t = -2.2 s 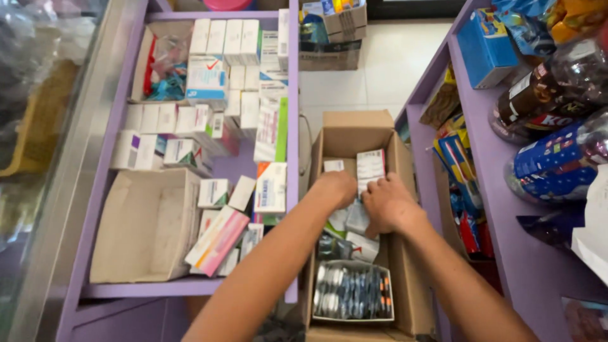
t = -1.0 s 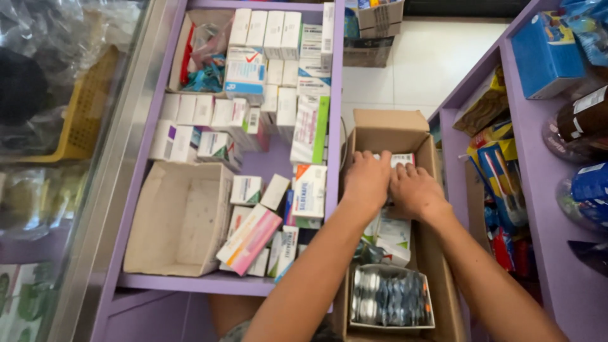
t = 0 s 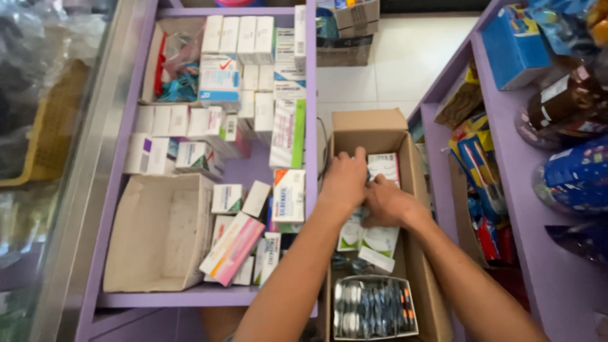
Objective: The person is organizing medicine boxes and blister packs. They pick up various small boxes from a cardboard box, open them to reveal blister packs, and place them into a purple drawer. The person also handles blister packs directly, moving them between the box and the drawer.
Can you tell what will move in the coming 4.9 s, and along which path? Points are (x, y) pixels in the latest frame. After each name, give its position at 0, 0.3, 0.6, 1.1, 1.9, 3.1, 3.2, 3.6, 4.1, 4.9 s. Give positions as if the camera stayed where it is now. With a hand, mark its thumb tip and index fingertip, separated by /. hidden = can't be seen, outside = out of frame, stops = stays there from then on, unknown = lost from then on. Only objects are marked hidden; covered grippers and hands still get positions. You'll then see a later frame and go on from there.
open white box full of blister packs: (373, 308) (373, 308) (373, 308) (373, 308) (373, 308) (374, 304) (372, 308) (378, 275) (385, 257) (399, 165)
blue and white medicine box: (369, 177) (371, 152) (370, 152) (369, 152) (371, 153) hidden hidden hidden hidden hidden
white and green medicine packet: (381, 238) (377, 222) (374, 211) (373, 210) (381, 202) stops
left hand: (362, 187)/(358, 159) (364, 175)/(359, 140) (361, 173)/(358, 140) (360, 173)/(357, 140) (365, 170)/(359, 143) (370, 201)/(371, 191) (377, 199)/(365, 190) (377, 193)/(365, 184) (385, 161)/(364, 168) (391, 132)/(370, 123)
right hand: (367, 225)/(362, 203) (365, 201)/(363, 192) (370, 187)/(368, 181) (371, 186)/(363, 173) (369, 178)/(370, 166) (373, 276)/(376, 265) (370, 278)/(374, 271) (379, 247)/(379, 247) (405, 228)/(394, 227) (428, 158)/(425, 145)

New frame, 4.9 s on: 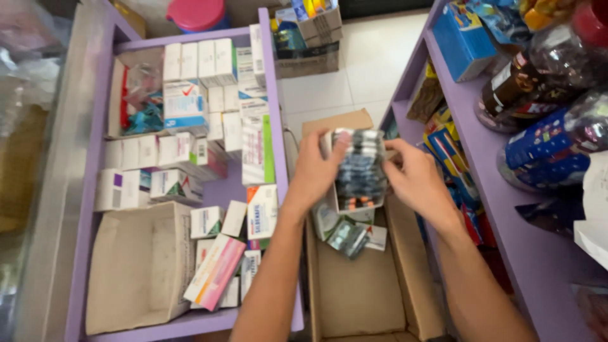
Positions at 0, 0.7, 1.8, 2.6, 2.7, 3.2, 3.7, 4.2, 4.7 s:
open white box full of blister packs: (357, 169) (269, 186) (139, 266) (155, 251) (157, 250) (159, 247) (158, 249) (155, 250) (160, 256)
left hand: (344, 139)/(326, 131) (228, 175)/(223, 145) (92, 282)/(84, 240) (118, 263)/(100, 230) (117, 268)/(103, 228) (126, 279)/(101, 225) (129, 281)/(98, 227) (123, 282)/(93, 228) (121, 256)/(111, 233)
right hand: (385, 159)/(381, 146) (303, 154)/(295, 143) (146, 244)/(118, 218) (161, 230)/(147, 213) (164, 224)/(152, 208) (162, 218)/(151, 203) (162, 220)/(150, 207) (161, 223)/(149, 208) (154, 224)/(141, 208)

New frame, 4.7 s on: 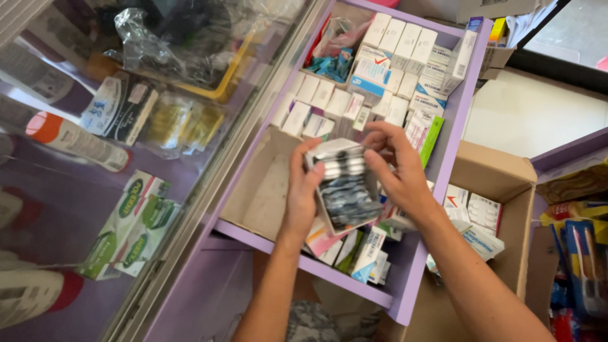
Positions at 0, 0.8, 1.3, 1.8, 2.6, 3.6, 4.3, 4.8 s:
open white box full of blister packs: (345, 186) (319, 154) (289, 174) (281, 179) (286, 201) (286, 208) (265, 200) (265, 200)
left hand: (320, 167)/(316, 142) (296, 178)/(271, 152) (271, 218)/(230, 176) (265, 223)/(219, 181) (264, 191)/(265, 187) (269, 206)/(270, 191) (512, 227)/(514, 216) (476, 250)/(473, 239)
right hand: (366, 157)/(366, 138) (324, 205)/(346, 126) (297, 215)/(310, 151) (286, 224)/(295, 157) (280, 231)/(274, 179) (295, 215)/(294, 203) (501, 247)/(512, 222) (503, 273)/(507, 265)

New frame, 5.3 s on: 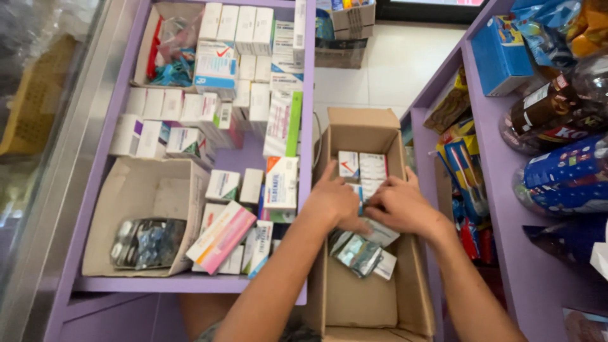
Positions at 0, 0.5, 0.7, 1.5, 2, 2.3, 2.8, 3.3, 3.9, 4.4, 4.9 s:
blue and white medicine box: (357, 198) (349, 185) (349, 182) (360, 171) (367, 163) (369, 149) (378, 143) (291, 134) (165, 172) (161, 190) (167, 183)
left hand: (367, 236)/(347, 202) (348, 204)/(345, 206) (349, 208)/(346, 209) (350, 196)/(347, 193) (350, 185)/(350, 140) (364, 175)/(350, 130) (377, 168)/(357, 119) (275, 183)/(224, 122) (143, 221)/(100, 198) (140, 235)/(100, 204) (156, 218)/(153, 208)
right hand: (370, 216)/(374, 212) (370, 181)/(369, 176) (367, 180)/(368, 175) (358, 210)/(350, 185) (374, 182)/(377, 145) (382, 167)/(385, 135) (383, 160)/(382, 142) (296, 169)/(292, 131) (151, 199)/(128, 163) (148, 199)/(157, 200) (156, 200)/(169, 201)

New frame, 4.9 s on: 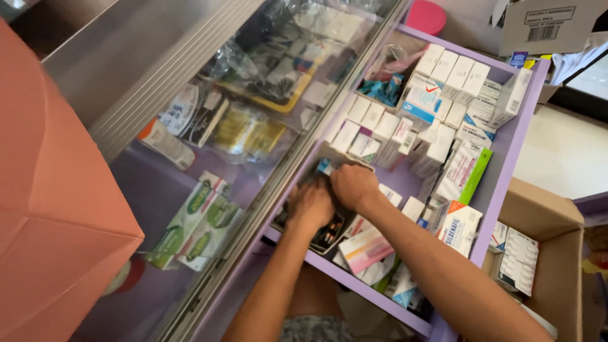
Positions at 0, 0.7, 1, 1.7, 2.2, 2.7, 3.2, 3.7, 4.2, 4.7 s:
small bundle of silver blister packs: (479, 327) (479, 327) (479, 327) (479, 327) (479, 327) (479, 327) (479, 327) (488, 333) outside outside
white and green medicine packet: (518, 320) (518, 320) (518, 320) (518, 320) (518, 320) (518, 320) (533, 307) (551, 292) (562, 296) (555, 292)
white and green medicine packet: (472, 301) (472, 301) (472, 301) (472, 301) (472, 301) (472, 301) (478, 298) (485, 295) (490, 297) (492, 297)
left hand: (325, 195)/(322, 185) (328, 191)/(325, 182) (348, 165)/(351, 161) (528, 267)/(529, 255) (507, 268)/(502, 260) (518, 261)/(513, 249) outside/(600, 311) (528, 291)/(515, 293) (538, 292)/(528, 296) (536, 287)/(537, 287)
right hand: (338, 181)/(344, 187) (341, 193)/(346, 191) (369, 176)/(367, 173) (553, 272)/(549, 263) (543, 264)/(545, 255) (554, 261)/(559, 247) (561, 336)/(560, 332) (526, 334)/(529, 340) (516, 317)/(519, 329) outside

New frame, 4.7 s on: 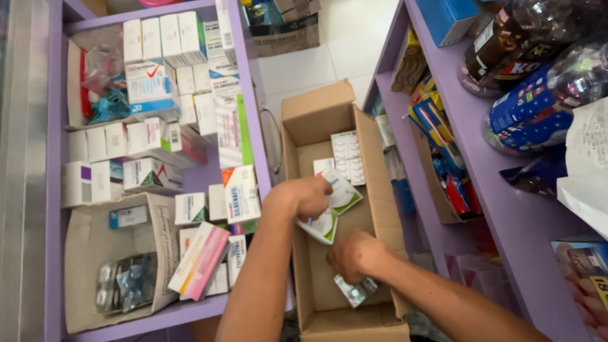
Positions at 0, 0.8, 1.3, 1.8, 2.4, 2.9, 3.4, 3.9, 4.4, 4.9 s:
small white box with a red check mark: (368, 284) (368, 284) (368, 284) (335, 269) (309, 258) (310, 234) (315, 277) (311, 269) (322, 189) (317, 161)
small bundle of silver blister packs: (351, 290) (320, 207) (325, 192) (311, 220) (315, 214) (308, 223) stops
white and green medicine packet: (340, 192) (342, 174) (340, 182) (338, 189) stops
white and green medicine packet: (320, 224) hidden hidden (322, 186) (325, 181) (321, 191) (316, 201) (314, 200) (308, 202) (314, 195)
left hand: (316, 207)/(331, 196) (335, 147)/(328, 153) (332, 148)/(324, 159) (316, 193)/(314, 188) (313, 191)/(317, 187) (332, 166)/(319, 175) (336, 174)/(320, 180) (335, 170)/(317, 177) (318, 132)/(313, 153) (315, 168)/(306, 160)
right hand: (350, 270)/(344, 267) (324, 211)/(329, 195) (331, 191)/(341, 176) (341, 237)/(333, 217) (335, 286)/(321, 273) (316, 258)/(317, 253) (326, 287)/(315, 252) (332, 274)/(329, 259) (334, 196)/(342, 178) (338, 160)/(326, 149)

